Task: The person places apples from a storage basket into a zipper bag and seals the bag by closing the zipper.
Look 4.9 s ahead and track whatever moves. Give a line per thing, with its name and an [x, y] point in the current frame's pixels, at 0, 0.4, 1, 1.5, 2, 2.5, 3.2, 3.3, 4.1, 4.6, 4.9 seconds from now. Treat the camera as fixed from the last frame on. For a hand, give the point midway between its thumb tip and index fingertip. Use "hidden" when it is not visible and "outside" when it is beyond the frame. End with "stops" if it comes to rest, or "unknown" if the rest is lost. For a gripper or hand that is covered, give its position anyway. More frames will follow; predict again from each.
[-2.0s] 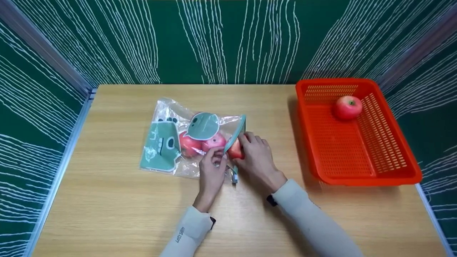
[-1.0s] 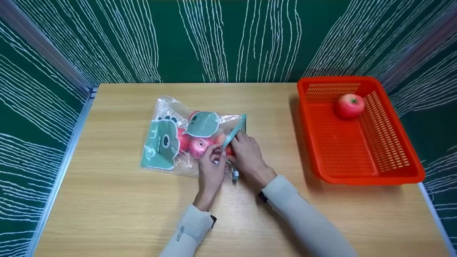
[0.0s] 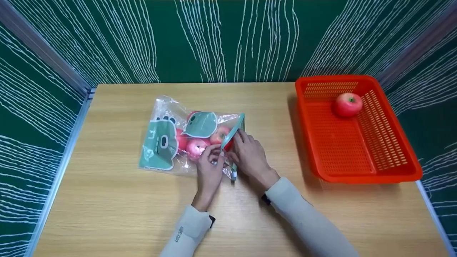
right hand: [240, 139] [250, 145] [268, 142] [286, 137] [311, 132] [336, 126] [356, 116] [357, 115] [359, 107] [358, 105] [356, 105]

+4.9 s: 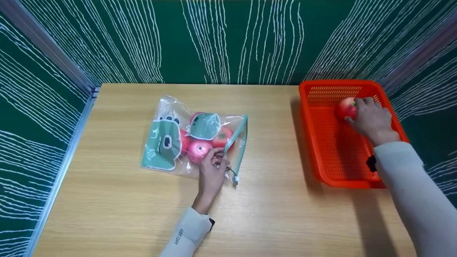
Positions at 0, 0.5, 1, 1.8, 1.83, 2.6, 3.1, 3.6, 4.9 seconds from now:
red apple: [349, 109] [349, 109] [348, 109] [348, 111] [348, 111] [344, 118] [344, 123] [346, 121] [336, 122]
right hand: [359, 110] [359, 111] [357, 112] [355, 113] [355, 113] [351, 120] [350, 124] [351, 122] [342, 123]

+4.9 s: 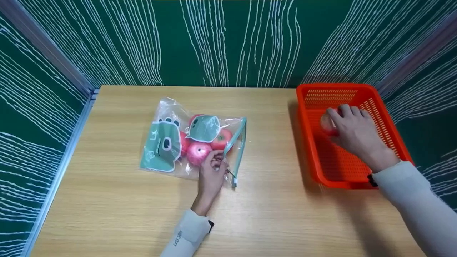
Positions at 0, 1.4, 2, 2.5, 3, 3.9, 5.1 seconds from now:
red apple: [333, 124] [295, 130] [277, 140] [266, 149] [255, 153] [240, 153] [230, 153]
right hand: [339, 125] [302, 134] [285, 144] [275, 153] [262, 156] [245, 153] [235, 151]

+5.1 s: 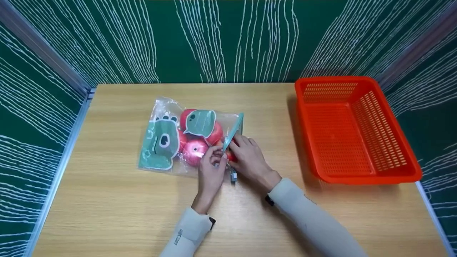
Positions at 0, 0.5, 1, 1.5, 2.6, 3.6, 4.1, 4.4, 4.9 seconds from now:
right hand: [234, 148] [230, 148] [228, 147] [233, 147] [254, 119] [251, 115] stops

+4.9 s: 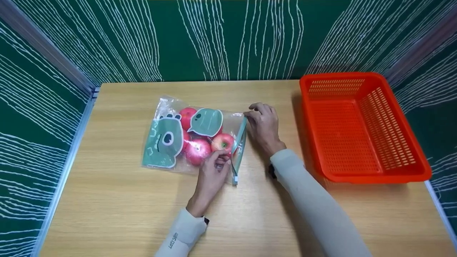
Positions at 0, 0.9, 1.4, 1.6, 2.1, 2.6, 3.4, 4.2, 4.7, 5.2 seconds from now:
clear zipper bag with green cartoon print: [195, 141] [195, 140] [195, 140] [195, 140] [196, 139] [199, 137] [200, 137] [204, 132] [206, 129] [205, 128]
red apple: [224, 145] [224, 145] [224, 145] [224, 145] [224, 145] [227, 149] [226, 150] [226, 141] [224, 135] [220, 131]
left hand: [239, 157] [238, 171] [238, 172] [239, 173] [240, 169] [236, 167] [234, 165] [223, 154] [212, 146] [201, 140]
right hand: [255, 111] [255, 111] [256, 112] [256, 112] [257, 112] [261, 113] [262, 113] [269, 111] [270, 112] [274, 110]

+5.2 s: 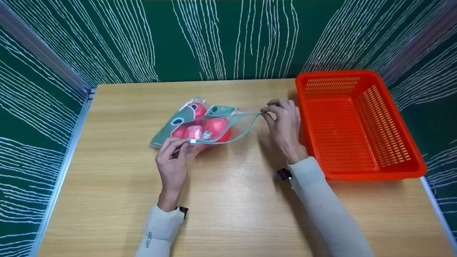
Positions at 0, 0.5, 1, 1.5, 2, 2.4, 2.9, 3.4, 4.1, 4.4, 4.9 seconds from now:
clear zipper bag with green cartoon print: [202, 127] [204, 125] [208, 124] [215, 124] [220, 121] [225, 120] [233, 119] [242, 121] [244, 121] stops
red apple: [218, 130] [215, 126] [212, 123] [214, 120] [217, 119] [221, 119] [234, 120] [242, 125] stops
left hand: [199, 140] [189, 134] [185, 129] [182, 123] [182, 116] [181, 110] [183, 104] [189, 99] [193, 96] stops
right hand: [271, 109] [273, 109] [276, 107] [284, 102] [293, 95] [301, 89] [313, 83] [323, 78] [327, 76] stops

